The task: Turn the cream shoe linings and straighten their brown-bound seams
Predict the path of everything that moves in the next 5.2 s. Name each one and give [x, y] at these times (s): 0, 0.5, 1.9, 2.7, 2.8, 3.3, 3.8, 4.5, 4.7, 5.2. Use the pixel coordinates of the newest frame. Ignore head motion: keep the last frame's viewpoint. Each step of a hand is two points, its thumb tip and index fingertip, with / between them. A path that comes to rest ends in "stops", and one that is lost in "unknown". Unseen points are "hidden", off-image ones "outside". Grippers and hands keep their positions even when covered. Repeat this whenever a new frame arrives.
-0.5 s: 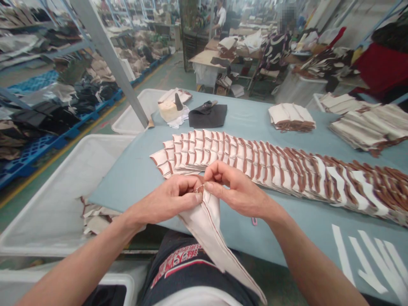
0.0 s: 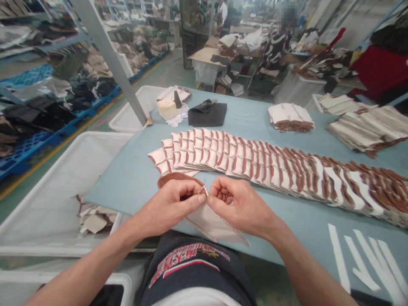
cream shoe lining with brown inside: [204, 216] [204, 226] [197, 226] [192, 241] [192, 242] [193, 241] [197, 228] [200, 219] [200, 222] [201, 223]
left hand: [208, 196]/[195, 209] [201, 209]/[199, 214] [198, 210]/[188, 220] [191, 208]/[174, 229] [192, 209]/[175, 231] [190, 221]/[178, 233] [185, 207]/[188, 216] [196, 201]/[193, 206] [199, 208]/[188, 207] [193, 199]/[193, 207]
right hand: [210, 202]/[214, 205] [212, 206]/[213, 212] [208, 207]/[209, 196] [181, 226]/[193, 214] [182, 229]/[195, 219] [186, 229]/[189, 212] [192, 213]/[207, 215] [195, 210]/[208, 211] [197, 210]/[214, 209] [202, 205]/[210, 208]

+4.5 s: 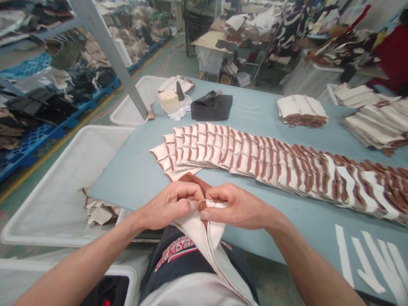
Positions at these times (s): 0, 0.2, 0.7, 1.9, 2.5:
cream shoe lining with brown inside: [205, 228] [205, 231] [206, 231] [214, 233] [211, 237]
left hand: [201, 209]/[197, 214] [203, 216]/[192, 214] [196, 204]/[197, 212] [200, 209]/[214, 220] [198, 218]/[210, 222]
right hand: [199, 218]/[213, 218] [201, 216]/[220, 216] [207, 210]/[215, 214] [215, 213]/[227, 231] [213, 216]/[222, 235]

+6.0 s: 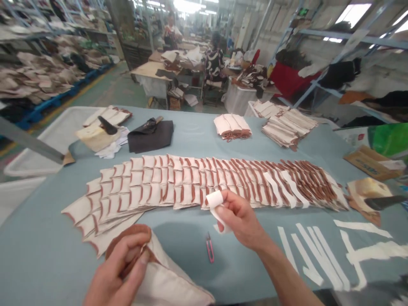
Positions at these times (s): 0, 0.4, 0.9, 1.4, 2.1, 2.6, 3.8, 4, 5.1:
white tape strip: [215, 207] outside outside outside outside outside outside outside outside
right hand: [213, 206]/[213, 209] outside outside outside outside outside outside outside outside

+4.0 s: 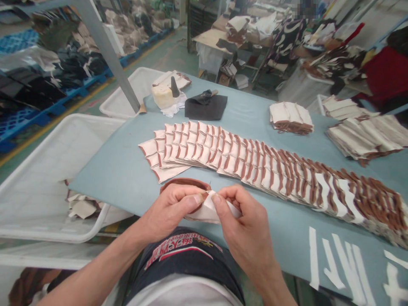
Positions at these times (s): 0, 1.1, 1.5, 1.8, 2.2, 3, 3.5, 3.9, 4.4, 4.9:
cream shoe lining with brown inside: [201, 208] [198, 203] [196, 203] [199, 202] [196, 201] [199, 205] [196, 234] [206, 238] [218, 261] [211, 244]
white tape strip: [214, 207] [211, 202] [210, 199] [210, 200] [206, 207] [207, 216] [211, 272] [203, 293] [203, 305] outside
left hand: [205, 195]/[187, 215] [201, 192]/[188, 207] [203, 195]/[201, 205] [202, 198]/[200, 207] [197, 203]/[204, 210] [200, 199]/[201, 208] [202, 218]/[205, 228] [202, 223]/[204, 226] [200, 239]/[214, 254] [199, 243]/[207, 246]
right hand: [216, 194]/[216, 206] [215, 193]/[214, 204] [214, 191]/[212, 202] [212, 192]/[211, 203] [207, 196]/[212, 200] [209, 190]/[209, 199] [212, 214]/[211, 196] [204, 227]/[222, 233] [221, 242]/[215, 241] [217, 249]/[222, 258]

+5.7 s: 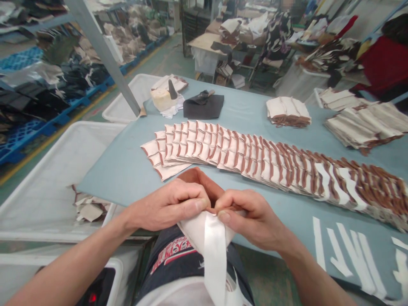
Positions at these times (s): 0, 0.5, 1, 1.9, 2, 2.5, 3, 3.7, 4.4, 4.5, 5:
cream shoe lining with brown inside: [199, 224] [199, 226] [205, 212] [204, 213] [204, 213] [203, 210] [204, 209] [204, 202] [207, 204] stops
white tape strip: [215, 263] [218, 259] [211, 258] [209, 259] [208, 258] [206, 255] [209, 251] [207, 241] [208, 240] [207, 240] [204, 241]
left hand: [206, 205]/[198, 221] [209, 197]/[196, 213] [199, 207]/[204, 211] [195, 206]/[201, 207] [198, 208]/[201, 209] [199, 208]/[196, 216] [203, 200]/[193, 214] [207, 198]/[193, 212] [206, 207]/[201, 216] stops
right hand: [216, 215]/[219, 224] [214, 207]/[212, 213] [213, 209]/[214, 219] [212, 211]/[211, 220] [211, 212]/[210, 221] [210, 208]/[209, 217] [212, 209]/[210, 217] [212, 205]/[213, 213] [212, 207]/[212, 214] [212, 209]/[213, 217] [212, 212]/[214, 220]

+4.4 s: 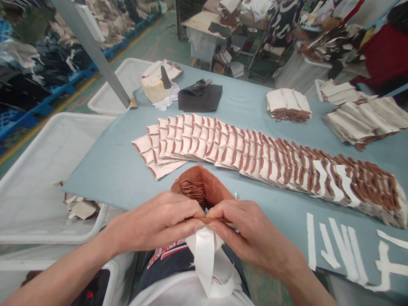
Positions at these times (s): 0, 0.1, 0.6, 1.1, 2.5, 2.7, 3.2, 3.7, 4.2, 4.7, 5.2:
cream shoe lining with brown inside: [204, 218] [204, 217] [205, 216] [203, 214] [209, 219] [208, 224] [216, 244] [216, 250] [228, 250] [238, 249] [212, 230]
white tape strip: [205, 263] [204, 265] [200, 264] [200, 258] [202, 268] [206, 278] [210, 294] [212, 303] outside [239, 296] [223, 274]
left hand: [203, 223]/[197, 233] [201, 223]/[194, 235] [201, 223]/[195, 235] [194, 218]/[193, 226] [215, 219]/[191, 232] [215, 231]/[191, 238] [215, 245]/[188, 244] [218, 245]/[186, 249] [218, 250]/[194, 268] [227, 239]/[195, 248] [195, 218]/[178, 232]
right hand: [210, 222]/[210, 229] [210, 224]/[212, 233] [210, 225]/[212, 235] [212, 216]/[213, 228] [213, 223]/[217, 234] [217, 226]/[218, 238] [213, 239]/[224, 242] [215, 242]/[223, 249] [228, 238]/[230, 242] [231, 209]/[239, 219] [212, 195]/[218, 204]

